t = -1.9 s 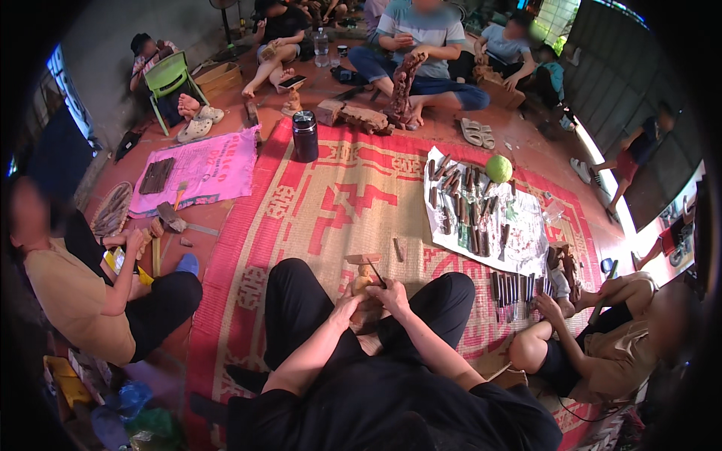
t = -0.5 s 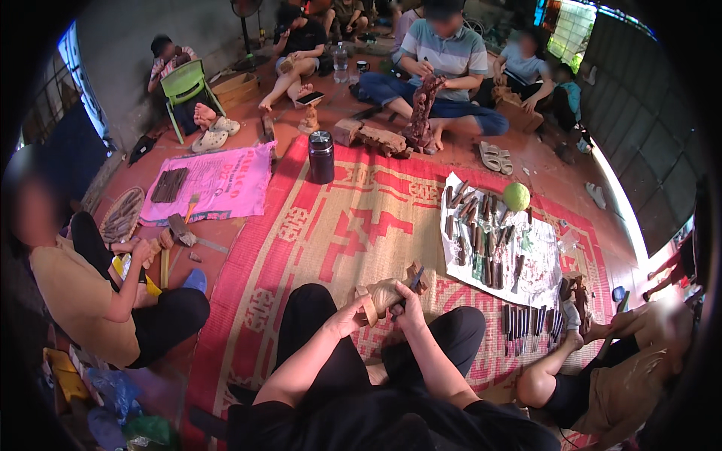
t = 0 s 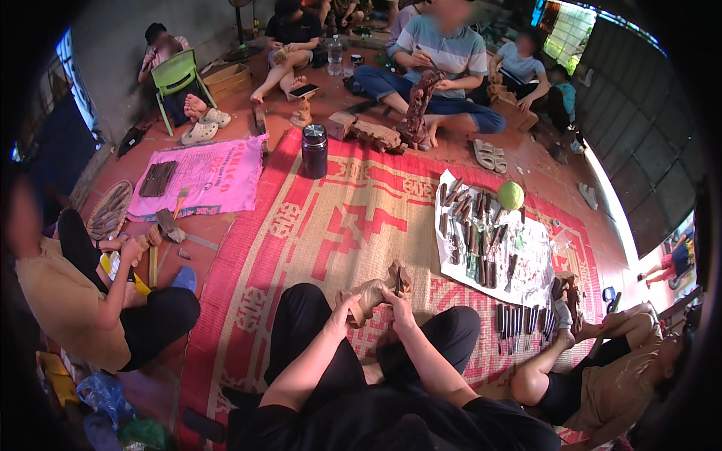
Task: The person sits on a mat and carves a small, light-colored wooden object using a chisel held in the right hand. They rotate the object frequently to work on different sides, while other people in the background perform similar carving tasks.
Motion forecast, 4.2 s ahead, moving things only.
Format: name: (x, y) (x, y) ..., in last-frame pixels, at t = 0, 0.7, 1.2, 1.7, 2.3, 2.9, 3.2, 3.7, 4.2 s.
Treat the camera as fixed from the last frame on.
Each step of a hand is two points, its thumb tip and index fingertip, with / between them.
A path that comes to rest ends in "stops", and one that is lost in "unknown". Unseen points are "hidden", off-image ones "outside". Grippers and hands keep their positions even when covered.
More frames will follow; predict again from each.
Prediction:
flat steel chisel: (398, 286) (421, 300) (430, 307) (428, 306) (431, 297) (414, 301) (418, 301) (425, 307) (445, 289)
left hand: (358, 296)/(364, 297) (351, 294)/(355, 298) (348, 293)/(351, 297) (352, 296)/(353, 299) (362, 303)/(350, 303) (360, 297)/(341, 297) (359, 294)/(341, 293) stops
right hand: (385, 292)/(385, 296) (420, 297)/(416, 294) (425, 302)/(423, 300) (424, 304)/(419, 302) (426, 297)/(422, 290) (410, 301)/(408, 297) (411, 301)/(411, 297) (422, 300)/(420, 297) (449, 284)/(443, 279)

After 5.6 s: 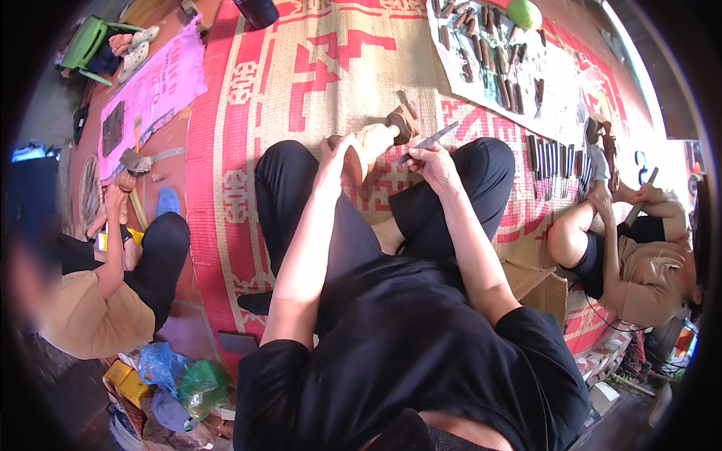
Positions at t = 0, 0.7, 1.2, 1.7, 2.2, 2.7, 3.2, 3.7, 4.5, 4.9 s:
flat steel chisel: (428, 142) (424, 141) (419, 139) (415, 141) (418, 139) (411, 134) (418, 128) (419, 137) (412, 135) (443, 141)
left hand: (349, 134)/(333, 136) (347, 135)/(331, 136) (346, 138)/(332, 137) (349, 139)/(328, 136) (352, 138)/(330, 134) (353, 137)/(328, 136) (354, 137)/(331, 135) (352, 138)/(329, 136) (347, 141)/(324, 130) (352, 142)/(322, 126)
right hand: (413, 148)/(412, 145) (410, 149)/(407, 145) (402, 149)/(401, 149) (396, 155)/(397, 153) (399, 150)/(396, 149) (403, 148)/(410, 120) (410, 141)/(413, 133) (413, 144)/(418, 138) (399, 148)/(402, 136) (428, 142)/(432, 142)

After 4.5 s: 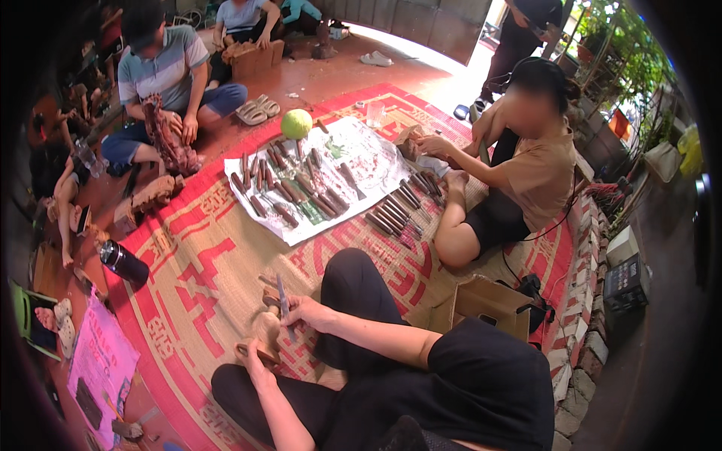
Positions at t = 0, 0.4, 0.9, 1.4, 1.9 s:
flat steel chisel: (284, 307) (307, 291) (312, 296) (310, 295) (297, 303)
left hand: (253, 341)/(237, 342) (257, 339)/(233, 341) (262, 339)/(230, 339) (265, 339)/(229, 336) (271, 338)/(229, 334)
right hand: (284, 322)/(280, 313) (299, 300)/(302, 298) (305, 299)/(305, 298) (301, 303)/(297, 302) (290, 309)/(287, 306)

